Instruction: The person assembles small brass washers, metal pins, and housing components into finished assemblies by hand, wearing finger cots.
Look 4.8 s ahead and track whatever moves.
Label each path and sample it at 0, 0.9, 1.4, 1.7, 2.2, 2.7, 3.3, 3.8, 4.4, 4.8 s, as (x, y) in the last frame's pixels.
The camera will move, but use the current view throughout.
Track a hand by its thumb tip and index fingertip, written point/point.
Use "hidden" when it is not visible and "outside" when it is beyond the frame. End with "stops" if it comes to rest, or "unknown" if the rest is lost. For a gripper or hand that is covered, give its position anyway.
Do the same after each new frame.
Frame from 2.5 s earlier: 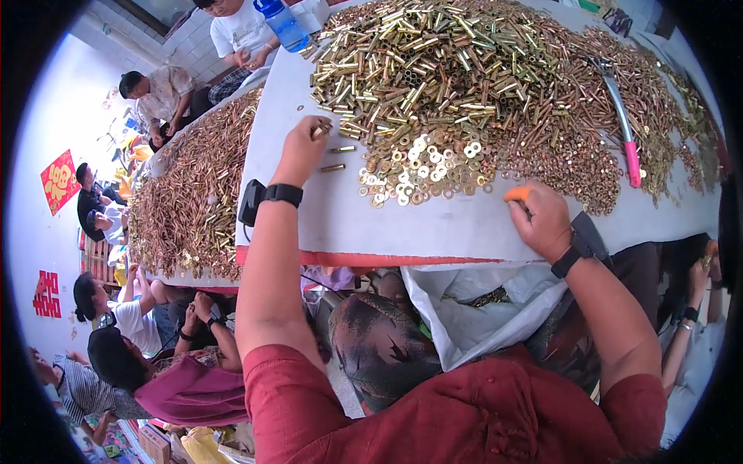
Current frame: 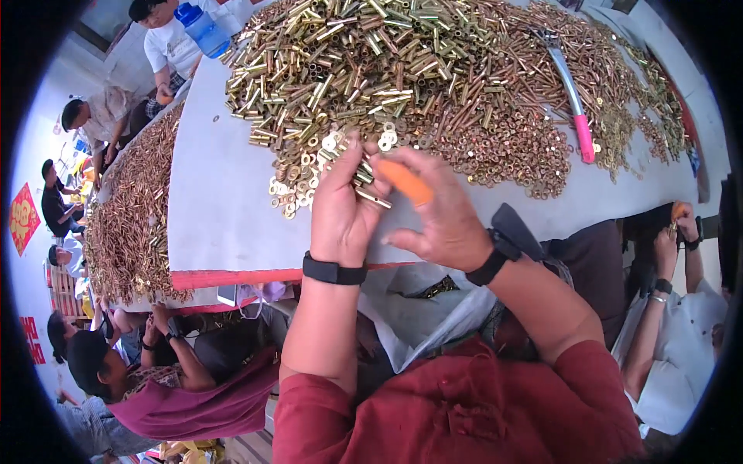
bunch of brass sleeves: (365, 180) (359, 174) (356, 175) (378, 207) (365, 208) (360, 184) (353, 188) (366, 190) (367, 190) (336, 178)
copper-colored threaded pin: hidden hidden hidden hidden hidden hidden hidden (439, 118) (396, 176) (379, 180)
left hand: (347, 147)/(358, 139) (331, 152)/(357, 148) (347, 159)/(365, 149) (385, 190)/(390, 171) (394, 210)/(397, 183) (383, 191)/(380, 174) (378, 191)/(371, 180) (385, 199)/(380, 188) (370, 196)/(369, 179) (366, 172)/(357, 156)
right hand: (390, 218)/(394, 158) (378, 203)/(381, 176) (378, 192)/(371, 154) (376, 220)/(354, 178) (377, 231)/(355, 188) (456, 136)/(447, 123) (462, 135)/(452, 122) (450, 131)/(449, 121) (418, 178)/(419, 172) (401, 194)/(384, 158)

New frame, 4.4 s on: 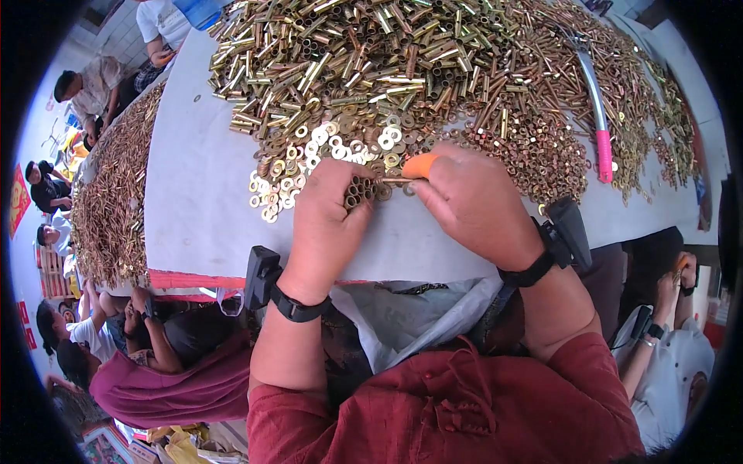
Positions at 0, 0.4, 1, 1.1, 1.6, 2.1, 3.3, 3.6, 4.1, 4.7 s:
bunch of brass sleeves: (360, 191) (324, 179) (317, 175) (326, 180) (373, 201) (369, 196) (374, 205) (372, 205) (359, 193) (368, 208)
copper-colored threaded pin: (396, 180) (375, 184) (339, 161) (350, 162) (395, 191) (396, 192) (398, 201) (396, 202) (387, 191) hidden
small brass washer: hidden hidden (381, 196) (383, 190) (403, 188) (399, 192) hidden hidden hidden hidden
small hex nut: hidden hidden hidden hidden hidden (445, 158) (407, 193) (406, 195) hidden hidden
left hand: (363, 198)/(362, 180) (360, 175)/(350, 153) (345, 172)/(341, 161) (353, 180)/(347, 166) (391, 206)/(384, 190) (398, 206)/(391, 194) (394, 216)/(386, 197) (398, 213)/(386, 198) (388, 203)/(377, 191) (395, 224)/(389, 209)
right hand: (422, 185)/(423, 177) (399, 201)/(382, 157) (395, 206)/(399, 194) (397, 195)/(406, 191) (417, 182)/(415, 171) (445, 179)/(441, 163) (409, 201)/(414, 184) (408, 205)/(413, 184) (417, 171)/(405, 176) (442, 163)/(441, 155)

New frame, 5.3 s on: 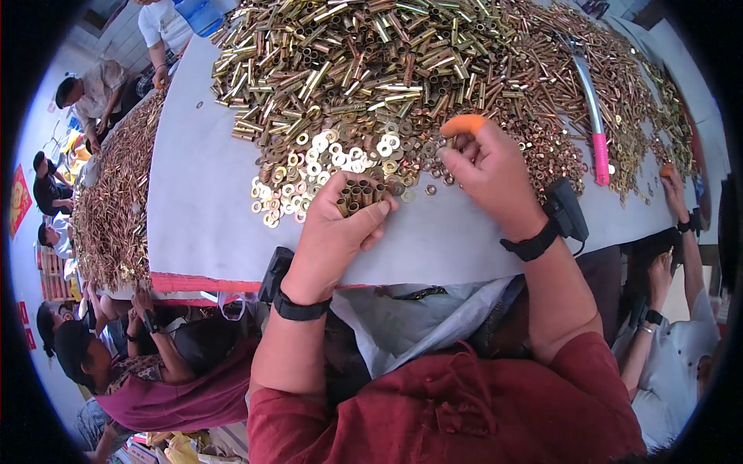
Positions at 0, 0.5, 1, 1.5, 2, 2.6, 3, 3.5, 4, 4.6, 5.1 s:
bunch of brass sleeves: (360, 196) (359, 199) (353, 197) (328, 195) (315, 191) (305, 189) (331, 194) (323, 188) (365, 206) (369, 208) (363, 205)
copper-colored threaded pin: hidden hidden (452, 135) (395, 179) (385, 183) (367, 181) (373, 188) (345, 172) (393, 194) stops
small brass washer: hidden hidden hidden hidden hidden hidden hidden (411, 197) (407, 185) (399, 195) (392, 201)
left hand: (387, 202)/(378, 191) (384, 202)/(378, 191) (380, 201)/(376, 189) (349, 191)/(356, 180) (326, 180)/(331, 168) (320, 175)/(321, 165) (351, 181)/(348, 171) (347, 181)/(349, 172) (389, 212)/(380, 202) stops
right hand: (451, 152)/(452, 134) (496, 134)/(483, 121) (455, 135)/(451, 105) (414, 171)/(401, 147) (407, 186)/(399, 166) (400, 193)/(402, 185) (391, 204)/(393, 200) (421, 207)/(425, 188) (421, 191)/(421, 181) (408, 198)/(406, 184) (437, 196)/(440, 183)

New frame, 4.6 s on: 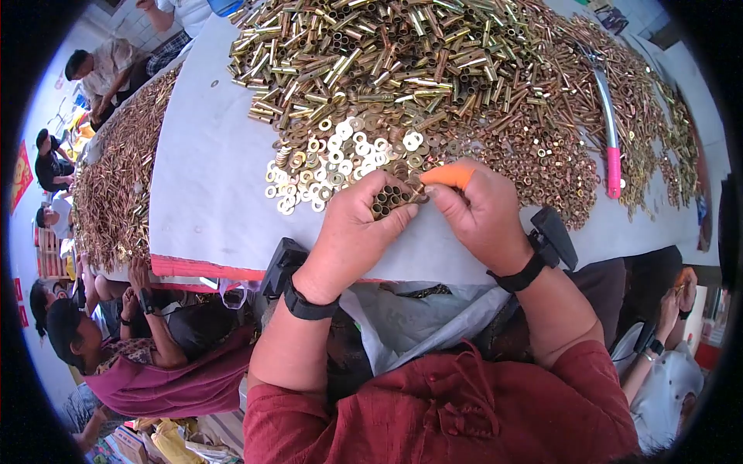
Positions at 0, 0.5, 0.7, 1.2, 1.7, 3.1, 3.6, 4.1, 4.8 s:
bunch of brass sleeves: (390, 201) (383, 198) (390, 201) (391, 208) (393, 209) (388, 202) (399, 227) (383, 197) (378, 207)
copper-colored threaded pin: (417, 195) (416, 192) (419, 193) (421, 203) (421, 206) (418, 197) (425, 269) hidden hidden
small hex nut: hidden (452, 185) (446, 184) (431, 199) (427, 201) (425, 193) (435, 282) hidden hidden
copper-colored threaded pin: hidden hidden hidden hidden hidden hidden hidden (517, 117) (412, 200)
left hand: (414, 210)/(406, 198) (411, 211)/(405, 198) (413, 213)/(409, 198) (415, 218)/(409, 200) (417, 220)/(409, 202) (412, 209)/(404, 198) (422, 244)/(423, 228) (409, 209)/(398, 194) (397, 210)/(399, 193)
right hand: (431, 194)/(431, 180) (457, 194)/(461, 181) (451, 193)/(449, 178) (442, 201)/(433, 185) (431, 192)/(431, 186) (439, 176)/(425, 180) (516, 140)/(505, 119) (506, 124)/(502, 105) (436, 214)/(425, 191)

